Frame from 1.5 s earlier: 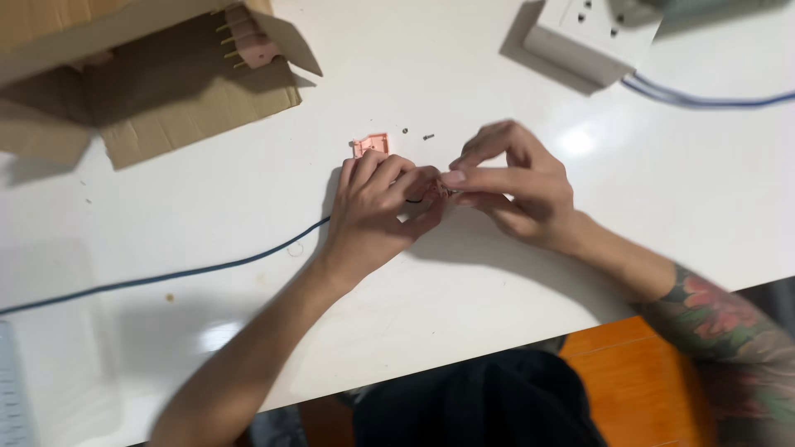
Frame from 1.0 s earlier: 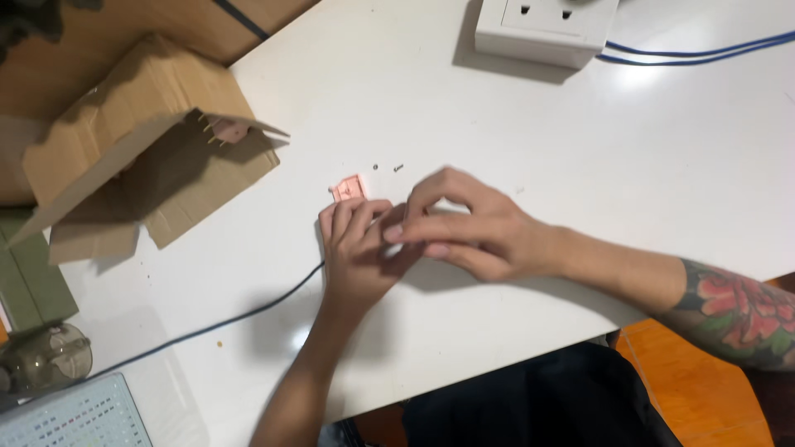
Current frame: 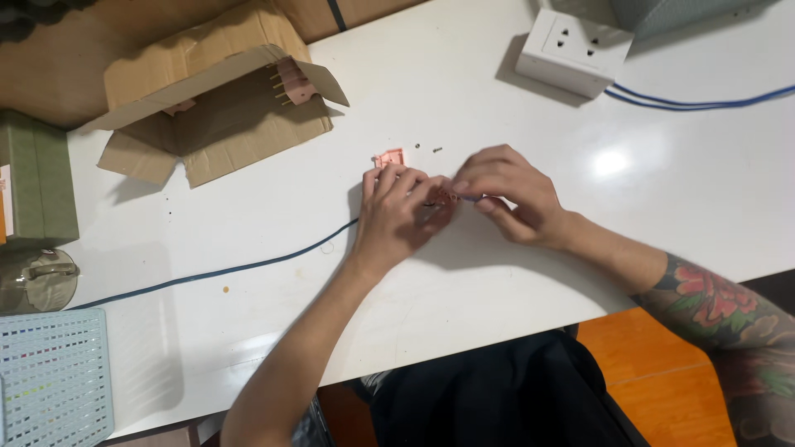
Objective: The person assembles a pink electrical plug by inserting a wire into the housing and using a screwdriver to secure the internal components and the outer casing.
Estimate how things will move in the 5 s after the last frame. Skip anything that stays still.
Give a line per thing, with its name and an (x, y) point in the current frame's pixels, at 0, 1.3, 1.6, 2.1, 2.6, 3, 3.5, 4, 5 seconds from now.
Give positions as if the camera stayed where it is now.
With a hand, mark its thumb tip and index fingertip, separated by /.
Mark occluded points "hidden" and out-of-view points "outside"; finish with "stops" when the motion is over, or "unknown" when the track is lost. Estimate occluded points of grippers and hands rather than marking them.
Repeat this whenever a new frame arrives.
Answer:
clear-handled screwdriver: (470, 197) (461, 178) (458, 180) (461, 178) (460, 180) (462, 179) (459, 181) (462, 179) hidden
left hand: (454, 210)/(446, 182) (452, 208)/(442, 185) (452, 209)/(443, 184) (453, 210)/(443, 184) (452, 208)/(442, 185) (453, 208)/(440, 185) (450, 210)/(442, 189) (451, 207)/(441, 187) (451, 206)/(434, 200)
right hand: (475, 203)/(455, 190) (475, 180)/(463, 162) (473, 180)/(459, 165) (477, 175)/(463, 161) (475, 181)/(462, 165) (476, 180)/(465, 160) (470, 184)/(454, 168) (467, 184)/(466, 169) (457, 187)/(445, 179)

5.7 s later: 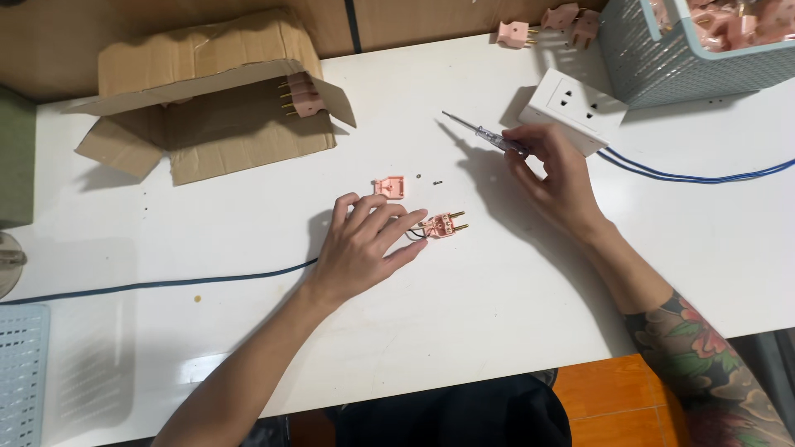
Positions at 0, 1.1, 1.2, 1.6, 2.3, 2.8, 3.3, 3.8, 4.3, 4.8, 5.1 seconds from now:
pink plug body with brass prongs: (441, 225) (436, 226) (436, 226) (436, 226) (436, 224) (431, 225) (428, 225) (434, 218) (430, 222) stops
pink plug cover: (389, 186) (389, 186) (389, 186) (389, 186) (389, 186) (389, 186) (466, 175) (458, 180) (435, 221) stops
clear-handled screwdriver: (488, 135) (472, 146) stops
left hand: (423, 239)/(426, 211) (416, 233)/(411, 236) (415, 231)/(411, 234) (415, 231)/(415, 228) (413, 230)/(420, 226) (417, 233)/(419, 214) (420, 235)/(417, 211) (418, 229)/(420, 216) (413, 225)/(413, 214) stops
right hand: (511, 155)/(513, 134) (440, 236)/(439, 213) (439, 236)/(438, 212) (441, 235)/(440, 213) (440, 234)/(437, 212) (402, 203)/(394, 173) (455, 186)/(449, 163) (466, 192)/(453, 178) (440, 228)/(427, 213) stops

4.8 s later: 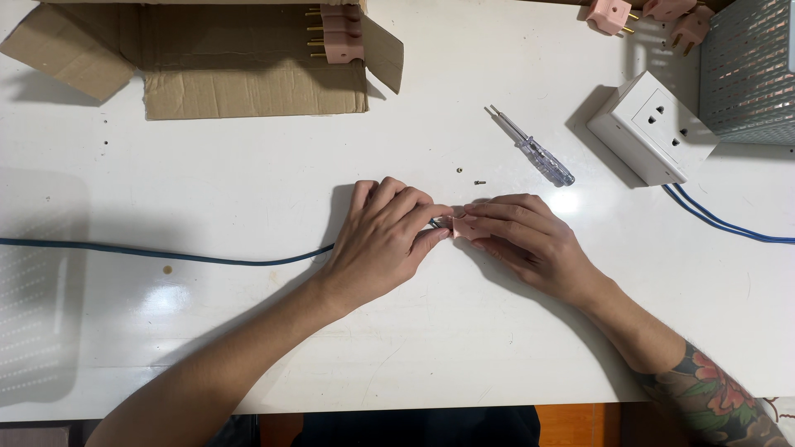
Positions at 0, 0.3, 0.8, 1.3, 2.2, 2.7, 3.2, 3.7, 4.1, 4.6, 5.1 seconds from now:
pink plug body with brass prongs: (466, 231) (466, 227) (468, 229) (467, 228) (469, 238) (473, 249) (474, 255) (460, 235) (456, 229) (457, 226) (450, 226)
pink plug cover: (466, 227) (466, 224) (468, 224) (467, 224) (470, 234) (474, 243) (475, 250) (460, 239) (456, 233) (457, 230) (450, 230)
dark blue cable: (166, 255) (166, 255) (163, 258) (157, 261) (157, 267) (160, 257) stops
left hand: (447, 231)/(444, 215) (447, 230)/(444, 216) (447, 232)/(444, 216) (451, 239)/(447, 217) (462, 246)/(450, 225) (457, 237)/(448, 235) (459, 240)/(462, 237) (467, 252)/(463, 217) (459, 241)/(462, 210) stops
right hand: (477, 239)/(466, 223) (471, 241)/(463, 224) (473, 237)/(463, 227) (470, 239)/(466, 225) (474, 250)/(464, 231) (472, 255)/(463, 226) (483, 252)/(476, 240) (519, 217)/(506, 202) (464, 178)/(471, 163) (473, 217)/(478, 208) (462, 233)/(463, 225)

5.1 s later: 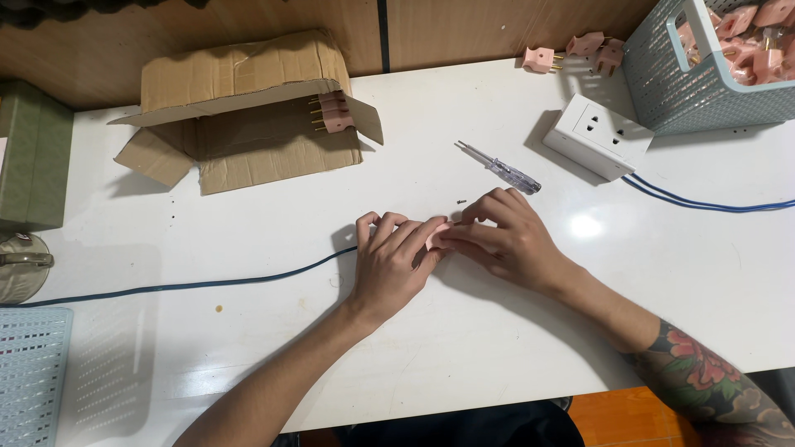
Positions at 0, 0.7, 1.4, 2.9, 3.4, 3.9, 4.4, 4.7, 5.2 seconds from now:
pink plug body with brass prongs: (439, 237) (440, 235) (436, 220) (409, 204) (409, 194) (417, 202) (441, 221) (438, 220) (434, 216)
pink plug cover: (439, 240) (440, 238) (439, 222) (410, 209) (410, 197) (419, 205) (443, 224) (440, 222) (437, 219)
dark blue cable: (214, 283) (217, 284) (224, 294) (212, 303) (210, 297) (211, 297) (219, 298) (216, 296) (213, 290)
left hand: (447, 247)/(444, 220) (442, 245)/(444, 217) (438, 233)/(434, 225) (400, 207)/(399, 206) (399, 204)/(405, 197) (408, 211)/(415, 202) (438, 231)/(447, 223) (436, 233)/(440, 220) (432, 233)/(426, 222)
right hand: (447, 239)/(445, 232) (453, 240)/(448, 211) (483, 197)/(476, 183) (465, 198)/(473, 187) (483, 193)/(488, 190) (476, 214)/(478, 202) (445, 237)/(445, 232) (445, 232)/(447, 225) (444, 231)/(447, 223)

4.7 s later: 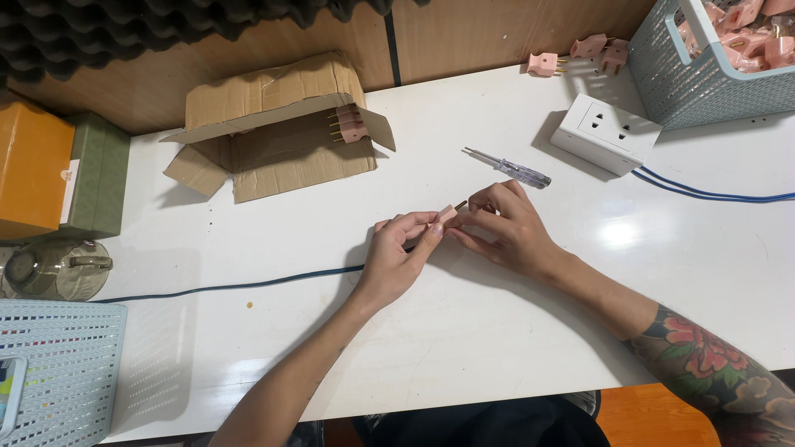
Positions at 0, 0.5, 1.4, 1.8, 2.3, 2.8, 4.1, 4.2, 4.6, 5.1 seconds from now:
dark blue cable: (246, 286) (244, 282) (230, 292) (230, 293) (237, 287) (246, 277) (250, 274) (249, 274) (242, 279) (235, 285)
right hand: (454, 227)/(455, 220) (453, 227)/(456, 219) (456, 227)/(457, 218) (458, 226)/(454, 219) (458, 226)/(460, 218) (453, 230)/(454, 197) (450, 230)/(449, 201) stops

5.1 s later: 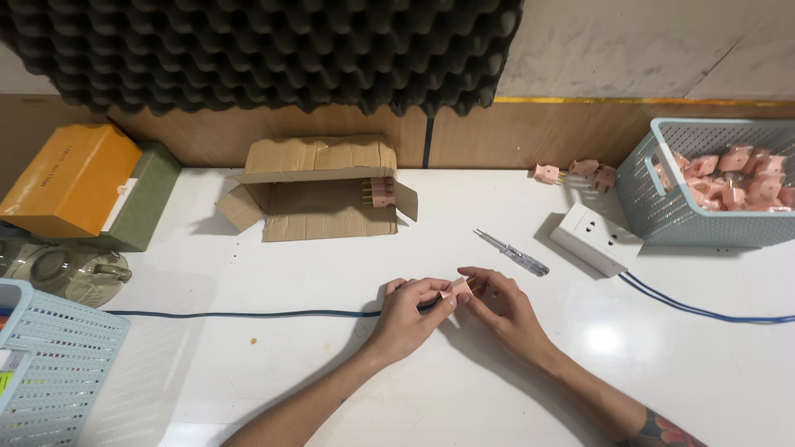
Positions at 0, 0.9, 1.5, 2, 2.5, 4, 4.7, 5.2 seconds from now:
pink plug body with brass prongs: (457, 288) (456, 290) (444, 265) (440, 261) (439, 261) (427, 262) stops
pink plug cover: (458, 291) (457, 293) (445, 268) (441, 263) (440, 263) (430, 263) stops
clear-handled screwdriver: (513, 253) (511, 254) (500, 274) (490, 292) (491, 294) (480, 297) stops
left hand: (452, 300)/(453, 291) (453, 298)/(451, 291) (438, 276)/(438, 268) (437, 271)/(437, 268) (436, 272)/(433, 266) (429, 277)/(422, 271) stops
right hand: (457, 300)/(459, 273) (512, 267)/(518, 241) (513, 289)/(511, 273) (505, 298)/(500, 288) (506, 300)/(500, 292) (492, 312)/(492, 301) stops

